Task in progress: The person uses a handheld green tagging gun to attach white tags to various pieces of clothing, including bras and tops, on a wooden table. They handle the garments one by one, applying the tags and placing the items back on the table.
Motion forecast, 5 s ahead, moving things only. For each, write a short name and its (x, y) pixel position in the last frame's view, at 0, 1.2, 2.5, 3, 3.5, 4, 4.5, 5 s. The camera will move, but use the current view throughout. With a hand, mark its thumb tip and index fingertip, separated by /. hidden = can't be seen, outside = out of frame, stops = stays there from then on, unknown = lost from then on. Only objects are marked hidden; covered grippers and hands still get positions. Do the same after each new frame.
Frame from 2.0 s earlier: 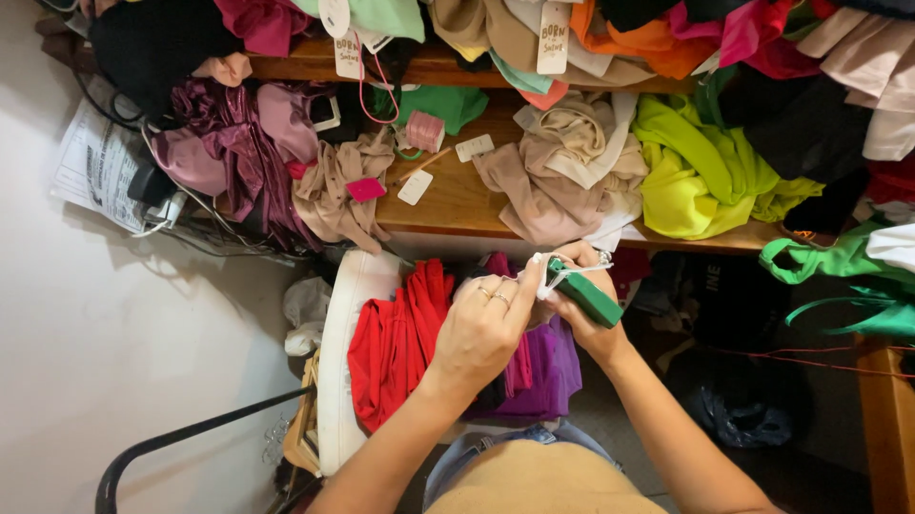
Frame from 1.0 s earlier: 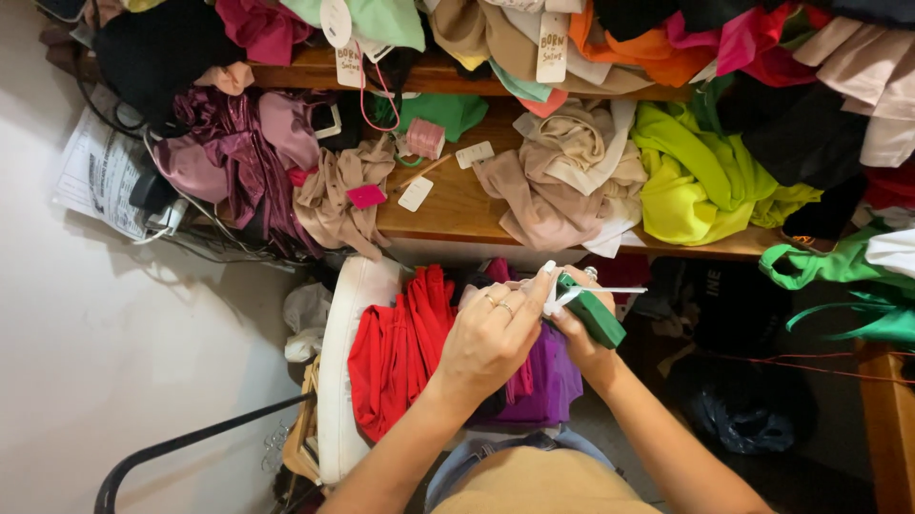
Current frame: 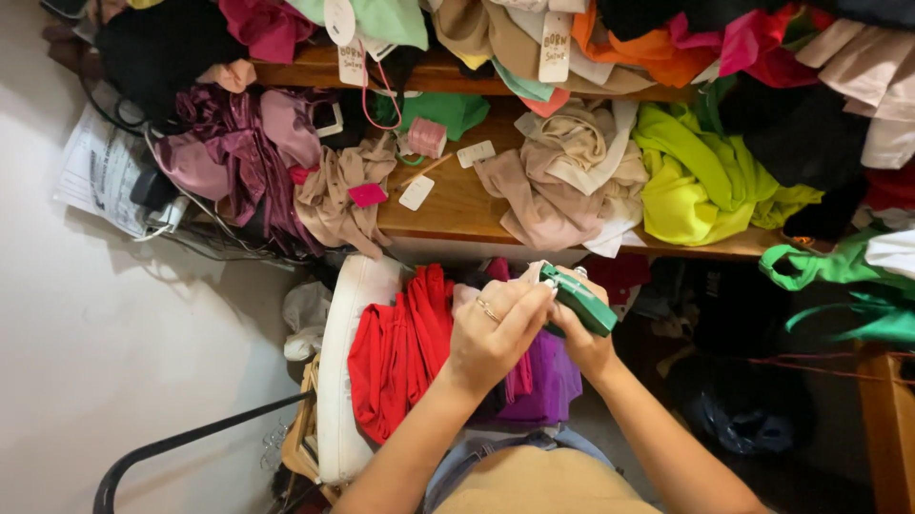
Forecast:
green tagging gun: (580, 300) (584, 313) (568, 239) (633, 229) (650, 249) (639, 254) (609, 267) (583, 285)
beige garment: (530, 277) (530, 333) (516, 271) (330, 105) (349, 155) (348, 171) stops
white and pink tag: hidden (536, 299) hidden (335, 88) hidden hidden hidden hidden
white and pink tag: (476, 153) (476, 153) (476, 153) (476, 153) (476, 153) (480, 150) (475, 223) (528, 254)
left hand: (548, 296)/(552, 287) (526, 306)/(540, 277) (526, 312)/(526, 290) (343, 103)/(301, 96) (357, 180)/(349, 179) (488, 183)/(477, 163) (469, 241)/(462, 237) (517, 266)/(516, 258)
right hand: (544, 298)/(545, 290) (551, 306)/(553, 324) (601, 201)/(559, 255) (657, 202)/(605, 231) (675, 219)/(624, 240) (650, 226)/(610, 252) (601, 240)/(577, 257) (549, 276)/(550, 283)

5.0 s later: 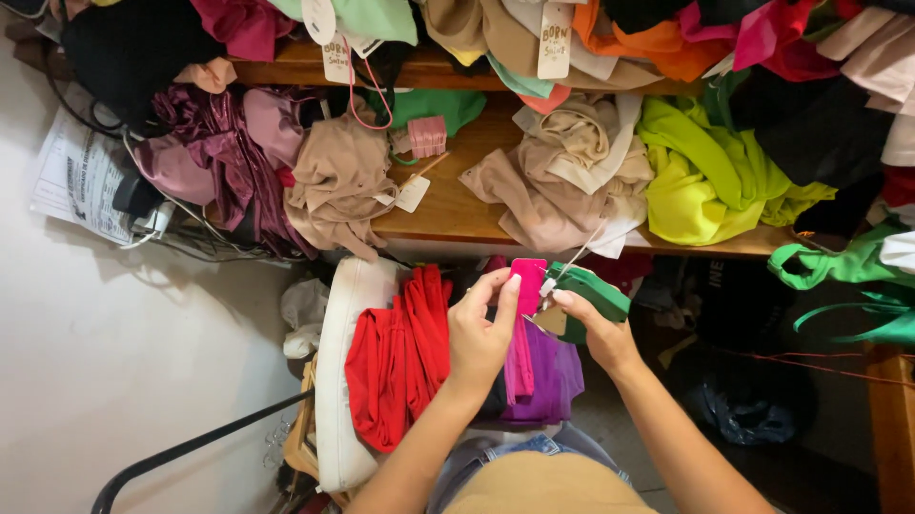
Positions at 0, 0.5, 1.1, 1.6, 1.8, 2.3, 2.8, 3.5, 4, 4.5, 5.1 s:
green tagging gun: (586, 300) (607, 297) (687, 287) (610, 293) (586, 302) (605, 292) (610, 304) (596, 316) (554, 320) (592, 298) (615, 287)
beige garment: (532, 203) (532, 203) (577, 145) (511, 223) (498, 232) (504, 306) (508, 292) (503, 304) (488, 331) (506, 306) (503, 281)
white and pink tag: (528, 286) (567, 277) (663, 248) (603, 293) (573, 303) (587, 289) (581, 328) (552, 370) (486, 391) (531, 332) (565, 296)
left hand: (516, 281)/(516, 272) (563, 283)/(562, 263) (555, 102)/(552, 102) (513, 157)/(539, 169) (491, 163)/(544, 197) (485, 286)/(487, 271) (489, 268)/(500, 258) (477, 256)/(485, 256) (506, 251)/(526, 259) (478, 312)/(472, 309) (451, 276)/(452, 270)
right hand: (550, 290)/(551, 297) (580, 277)/(575, 285) (683, 258)/(676, 260) (620, 275)/(559, 228) (598, 270)/(556, 269) (623, 265)/(588, 260) (614, 300)/(556, 265) (574, 330)/(549, 299) (520, 352)/(510, 324) (558, 284)/(560, 283) (599, 292)/(586, 264)

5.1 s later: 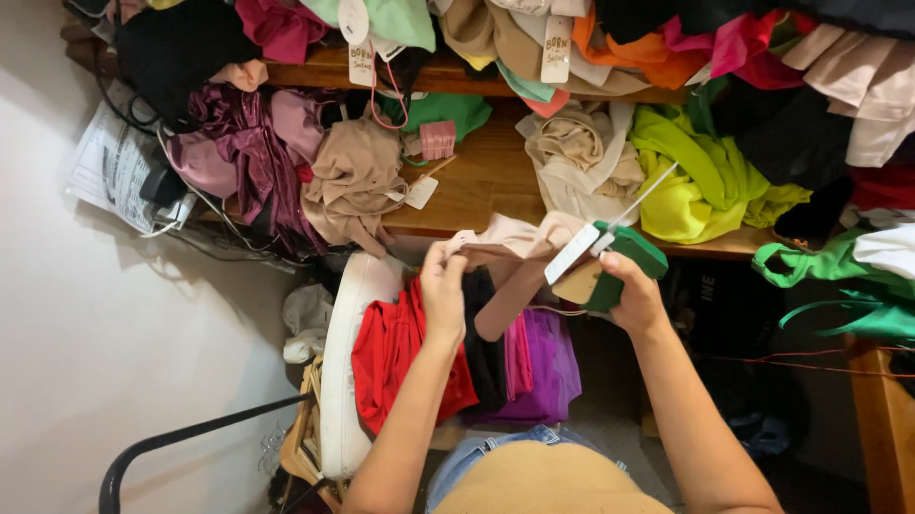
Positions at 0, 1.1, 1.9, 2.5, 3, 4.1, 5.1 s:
green tagging gun: (615, 266) (614, 279) (590, 289) (581, 288) (575, 292) (605, 284) (571, 298)
beige garment: (512, 257) (516, 312) (514, 291) (517, 295) (518, 296) (560, 269) (522, 266)
white and pink tag: (572, 253) (576, 278) (548, 291) (534, 301) (527, 306) (566, 303) (546, 277)
left hand: (462, 257)/(464, 251) (522, 298)/(525, 304) (531, 271)/(511, 295) (518, 267)/(517, 277) (526, 266)/(525, 268) (589, 307)/(552, 264) (534, 298)/(543, 257)
right hand: (600, 270)/(588, 246) (604, 276)/(579, 250) (578, 288)/(556, 299) (547, 301)/(545, 309) (542, 297)/(541, 311) (542, 322)/(536, 312) (552, 292)/(543, 279)

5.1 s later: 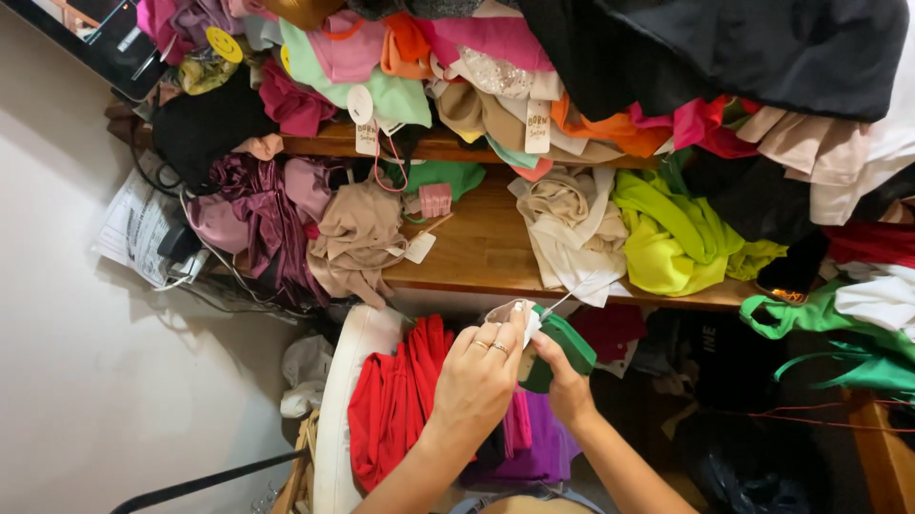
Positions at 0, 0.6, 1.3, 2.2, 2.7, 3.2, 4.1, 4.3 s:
green tagging gun: (558, 347) (571, 338) (637, 314) (614, 302) (636, 306) (627, 304) (583, 293) (582, 304)
beige garment: (508, 317) (521, 341) (392, 182) (361, 221) stops
white and pink tag: (530, 327) (523, 315) (267, 115) (334, 231) (350, 258) stops
white and pink tag: hidden hidden hidden hidden hidden (490, 254) (528, 295) (524, 299)
left hand: (517, 347)/(523, 308) (504, 323)/(527, 307) (305, 112)/(310, 114) (354, 243)/(313, 230) (519, 203)/(520, 192) (505, 279)/(489, 252) (538, 305)/(532, 284) (521, 298)/(523, 293)
right hand: (539, 341)/(531, 329) (552, 328)/(537, 344) (630, 286)/(607, 306) (605, 275)/(590, 292) (629, 284)/(608, 301) (614, 280)/(599, 292) (535, 295)/(545, 285) (539, 302)/(547, 296)

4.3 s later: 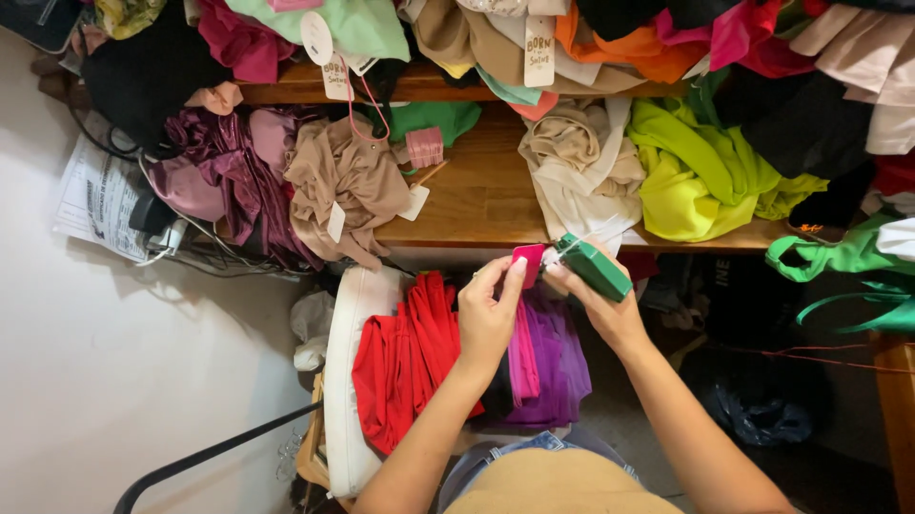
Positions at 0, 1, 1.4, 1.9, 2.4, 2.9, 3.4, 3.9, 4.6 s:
green tagging gun: (593, 267) (623, 265) (677, 261) (660, 231) (589, 88) (598, 88) (623, 244) (614, 302) (585, 302)
cream garment: (566, 137) (566, 137) (568, 132) (504, 139) (510, 148) (488, 166) (521, 263) (514, 291) (515, 318)
white and pink tag: (528, 264) (577, 254) (625, 247) (607, 223) (517, 112) (527, 113) (579, 243) (560, 317) (536, 331)
left hand: (524, 264)/(526, 257) (575, 248)/(581, 238) (551, 113)/(537, 119) (471, 122)/(468, 99) (500, 70)/(491, 51) (432, 167)/(441, 174) (474, 257)/(495, 257) (517, 297)/(510, 292) (506, 296)/(507, 303)
right hand: (545, 266)/(553, 259) (585, 255)/(590, 254) (644, 238)/(650, 241) (619, 224)/(624, 180) (540, 111)/(541, 95) (560, 117)/(552, 116) (602, 247)/(597, 241) (572, 322)/(564, 286) (553, 325)/(550, 316)

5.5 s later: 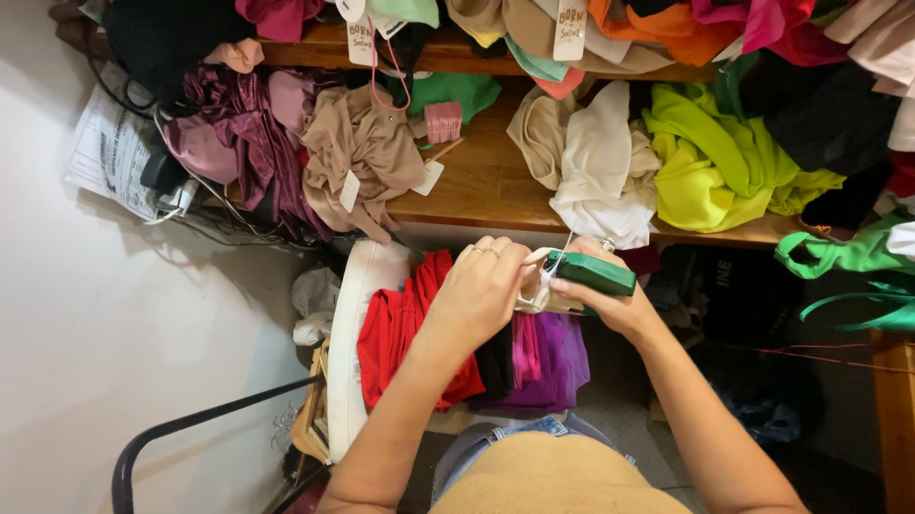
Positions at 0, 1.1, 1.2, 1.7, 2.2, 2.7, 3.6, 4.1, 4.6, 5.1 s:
green tagging gun: (592, 274) (602, 287) (602, 286) (628, 267) (600, 274) (595, 274) (602, 297) (603, 299) (599, 277) (630, 263)
cream garment: (535, 283) (530, 272) (531, 272) (522, 267) (526, 278) (523, 276) (528, 274) (530, 277) (547, 286) (536, 275)
white and pink tag: (542, 287) (563, 269) (561, 265) (588, 276) (547, 301) (537, 295) (559, 281) (562, 282) (551, 267) (502, 259)
left hand: (529, 267)/(523, 263) (543, 285)/(564, 255) (542, 276)/(561, 253) (483, 232)/(498, 229) (528, 256)/(523, 265) (524, 255)/(518, 258) (529, 295)/(557, 265) (536, 300)/(559, 266) (552, 281)/(545, 253) (494, 241)/(502, 247)
right hand: (553, 288)/(562, 280) (569, 279)/(573, 297) (567, 275)/(568, 295) (615, 256)/(578, 239) (579, 288)/(554, 275) (560, 288)/(560, 294) (562, 292)/(570, 301) (563, 288)/(571, 303) (563, 278)/(572, 298) (649, 256)/(615, 282)

